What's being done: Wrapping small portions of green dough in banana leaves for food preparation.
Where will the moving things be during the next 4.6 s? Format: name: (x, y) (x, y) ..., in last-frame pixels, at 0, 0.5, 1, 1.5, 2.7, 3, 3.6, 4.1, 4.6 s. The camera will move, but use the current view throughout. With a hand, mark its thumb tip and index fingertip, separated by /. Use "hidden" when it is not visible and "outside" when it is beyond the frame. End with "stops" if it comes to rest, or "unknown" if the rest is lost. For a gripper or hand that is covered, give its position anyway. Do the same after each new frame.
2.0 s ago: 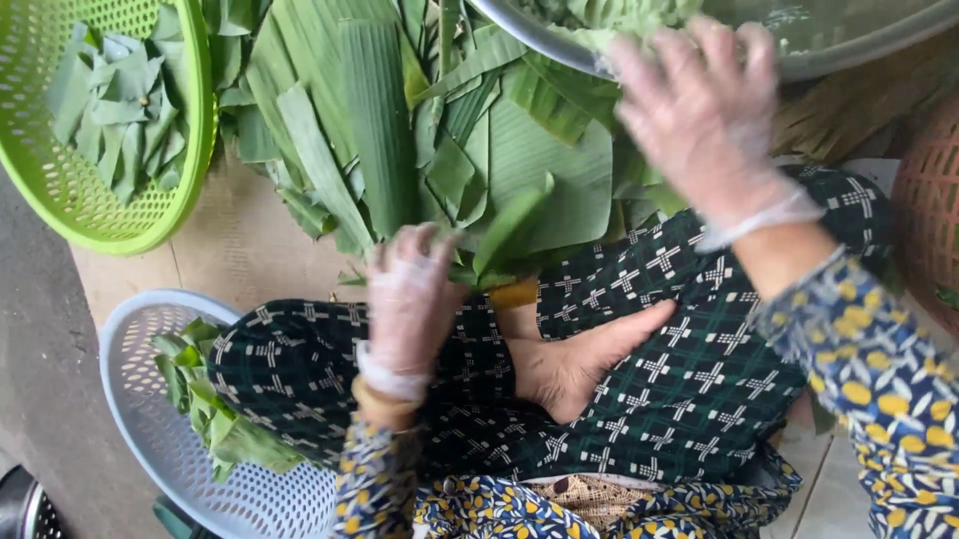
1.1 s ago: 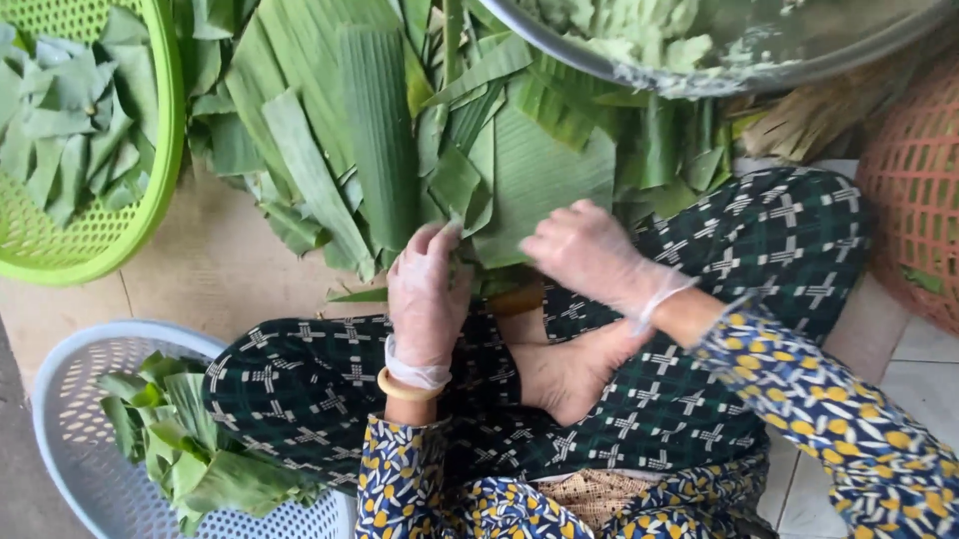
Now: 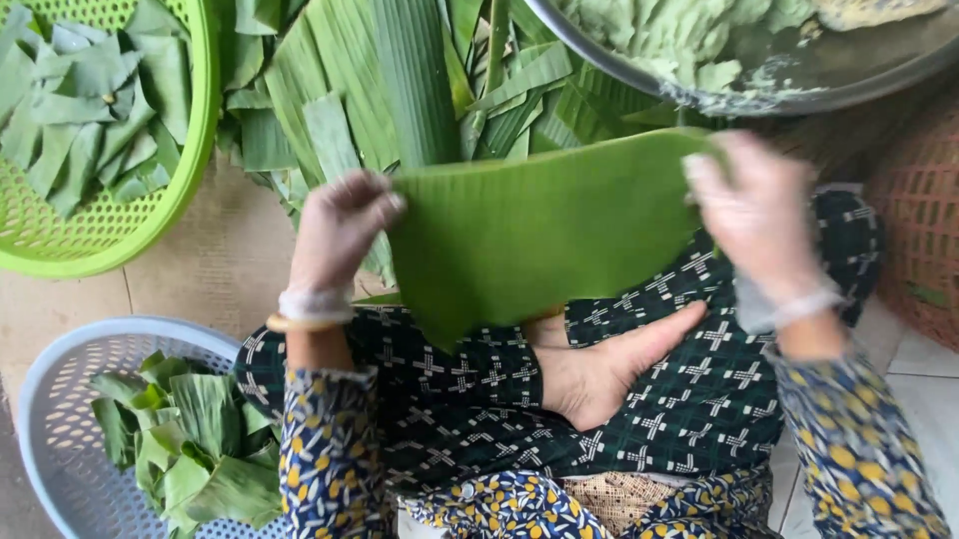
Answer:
wide ribbed banana leaf piece: (532, 237) (463, 211) (404, 200) (399, 192) stops
curled banana leaf piece: hidden hidden (550, 224) (562, 219) (527, 163) (576, 176) (595, 203) stops
left hand: (406, 212)/(404, 198) (394, 175)/(394, 154) (441, 154)/(398, 103) (533, 213)/(525, 185) (499, 178)/(462, 125) (526, 173)/(521, 161) (530, 203)/(514, 114) (526, 112)/(532, 64) (512, 116)/(520, 70)
right hand: (707, 164)/(716, 154) (527, 167)/(512, 156) (675, 195)/(663, 166) (577, 188)/(551, 152) (605, 218)/(605, 183) (590, 210)/(605, 127) (627, 221)/(625, 177) (601, 32)/(592, 22) (543, 20)/(538, 26)

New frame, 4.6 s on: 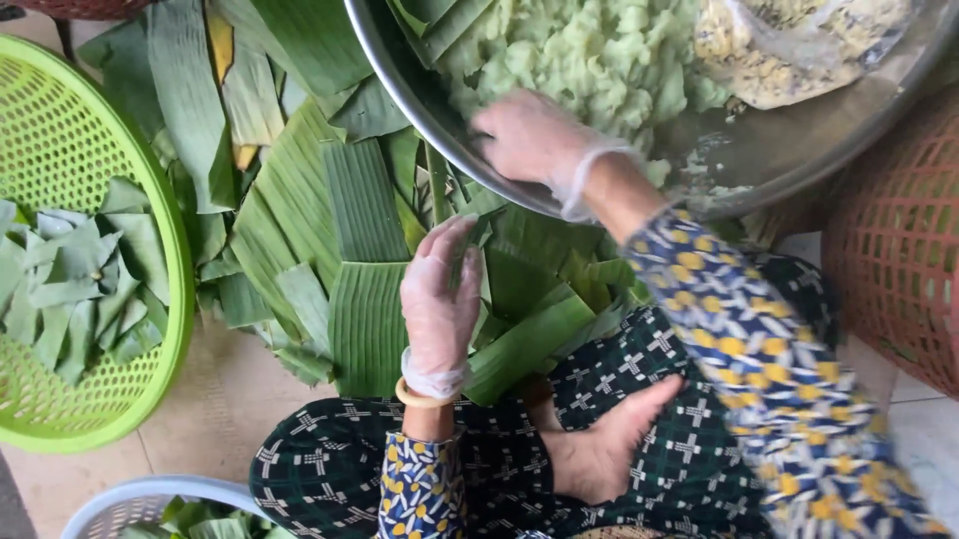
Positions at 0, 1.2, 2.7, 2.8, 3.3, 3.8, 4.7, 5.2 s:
small portion of green dough: hidden hidden hidden hidden hidden (630, 199) (506, 287) (536, 276)
left hand: (473, 251)/(474, 215) (536, 275)/(549, 243) (593, 242)/(587, 238) (617, 267)/(610, 257) (669, 523)/(673, 376) (517, 257)/(521, 231) (496, 256)/(496, 224) (514, 249)/(521, 209)
right hand: (491, 154)/(488, 154) (580, 230)/(597, 125) (591, 154)/(597, 163) (591, 155)/(593, 161) (587, 160)/(604, 185) (649, 209)/(636, 195) (516, 287)/(500, 254) (658, 182)/(645, 168)

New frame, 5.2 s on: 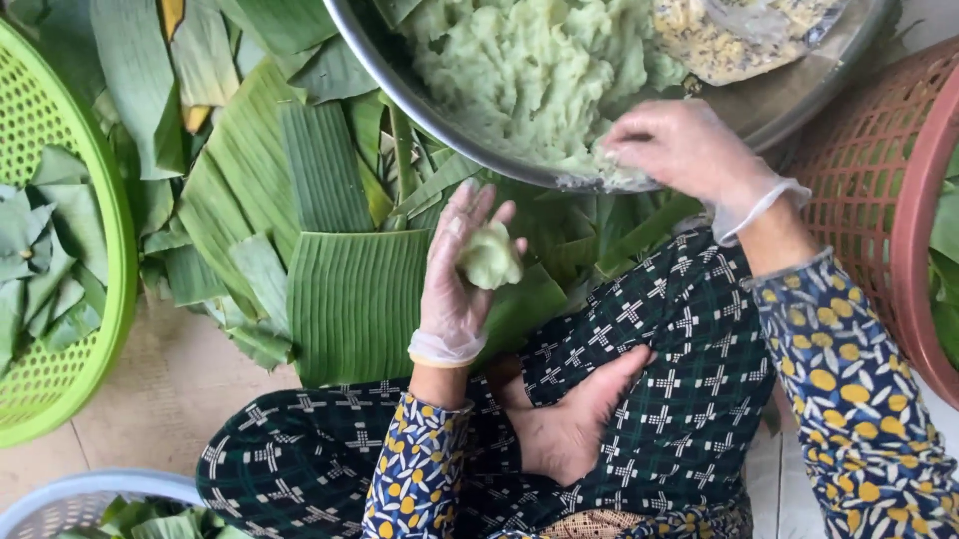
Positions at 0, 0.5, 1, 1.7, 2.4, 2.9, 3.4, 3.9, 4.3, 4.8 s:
small portion of green dough: (489, 256) (479, 252) (458, 245) (444, 231) (478, 209) (481, 215) (490, 211) (484, 206) (491, 202) (504, 190)
pinch of yellow speckled filling: hidden hidden hidden hidden hidden hidden (666, 77) outside hidden hidden
left hand: (463, 227)/(470, 187) (456, 223)/(454, 191) (419, 224)/(462, 193) (452, 223)/(437, 196) (492, 193)/(481, 180) (503, 206)/(489, 179) (454, 199)/(489, 166) (445, 192)/(479, 165) (447, 183)/(481, 160) (471, 177)/(498, 157)
right hand: (609, 155)/(596, 143) (615, 185)/(603, 166) (456, 259)/(462, 245) (542, 185)/(536, 179) outside outside (658, 90)/(652, 66) (644, 9)/outside (581, 97)/(569, 100) unknown

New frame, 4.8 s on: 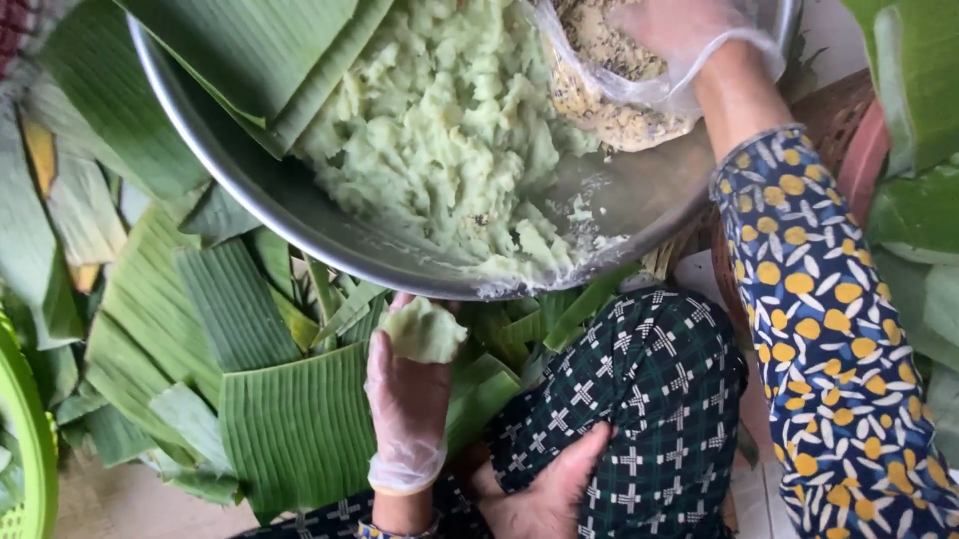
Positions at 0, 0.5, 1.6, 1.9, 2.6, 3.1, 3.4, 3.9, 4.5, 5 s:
wide ribbed banana leaf piece: (297, 431) (297, 431) (297, 431) (297, 431) (297, 431) (297, 431) (297, 431) (297, 431) (332, 418) (307, 406)
small portion of green dough: (423, 331) (425, 324) (420, 369) (402, 373) (397, 370) (378, 369) (380, 371) (413, 423) (431, 400) (376, 450)
left hand: (383, 334)/(412, 291) (368, 327)/(400, 285) (376, 351)/(400, 297) (360, 352)/(378, 288) (361, 355)/(373, 323) (382, 356)/(377, 333) (338, 375)/(348, 337) (326, 410)/(351, 327) (267, 433)/(245, 438) (223, 442)/(239, 399)

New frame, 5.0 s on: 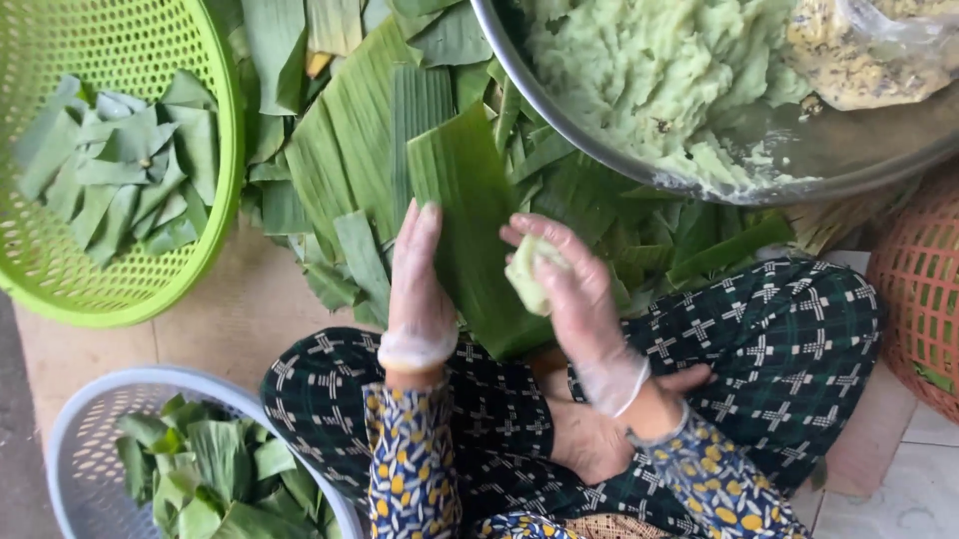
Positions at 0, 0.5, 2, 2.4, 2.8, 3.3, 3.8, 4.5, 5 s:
wide ribbed banana leaf piece: (472, 225) (459, 179) (529, 209) (494, 212) (504, 228) (517, 273) (511, 274) (650, 343) (716, 379)
small portion of green dough: (533, 274) (465, 248) hidden hidden hidden hidden hidden hidden hidden
black scissors: hidden hidden hidden hidden hidden hidden (896, 386) (850, 365) (784, 457)
left hand: (420, 207)/(420, 195) (424, 217)/(457, 204) (523, 233)/(517, 208) (500, 208)/(495, 198) (485, 217)/(521, 229) (461, 201)/(485, 218) (488, 217)/(507, 236) (682, 335)/(685, 318) (739, 406)/(754, 392)
right hand: (535, 263)/(519, 219) (482, 252)/(463, 200) (517, 268)/(526, 259) (512, 256)/(516, 249) (515, 281)/(519, 251) (507, 306)/(530, 265) (659, 352)/(657, 308) (836, 378)/(816, 354) outside/(775, 434)

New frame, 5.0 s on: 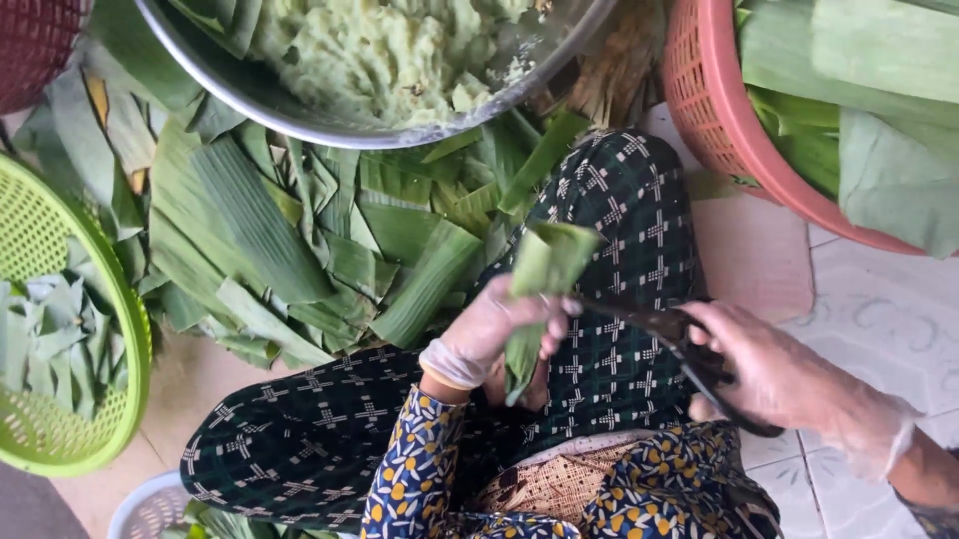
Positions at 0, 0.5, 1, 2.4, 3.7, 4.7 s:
wide ribbed banana leaf piece: (536, 296) (400, 312) (378, 300) hidden hidden hidden
curled banana leaf piece: (427, 281) (427, 281) (427, 281) (419, 267) (181, 144) (181, 144)
black scissors: (671, 337) (502, 211) (445, 175) (445, 175) (445, 175) hidden
left hand: (549, 313)/(570, 294) (366, 265)/(399, 288) (326, 279)/(360, 294) (433, 267)/(426, 264) (300, 219)/(290, 196) (340, 217)/(342, 193)
right hand: (687, 423)/(680, 317) (558, 241)/(553, 196) (391, 307)/(394, 273) (454, 229)/(435, 217) (364, 128)/(385, 145) (431, 173)/(473, 143)

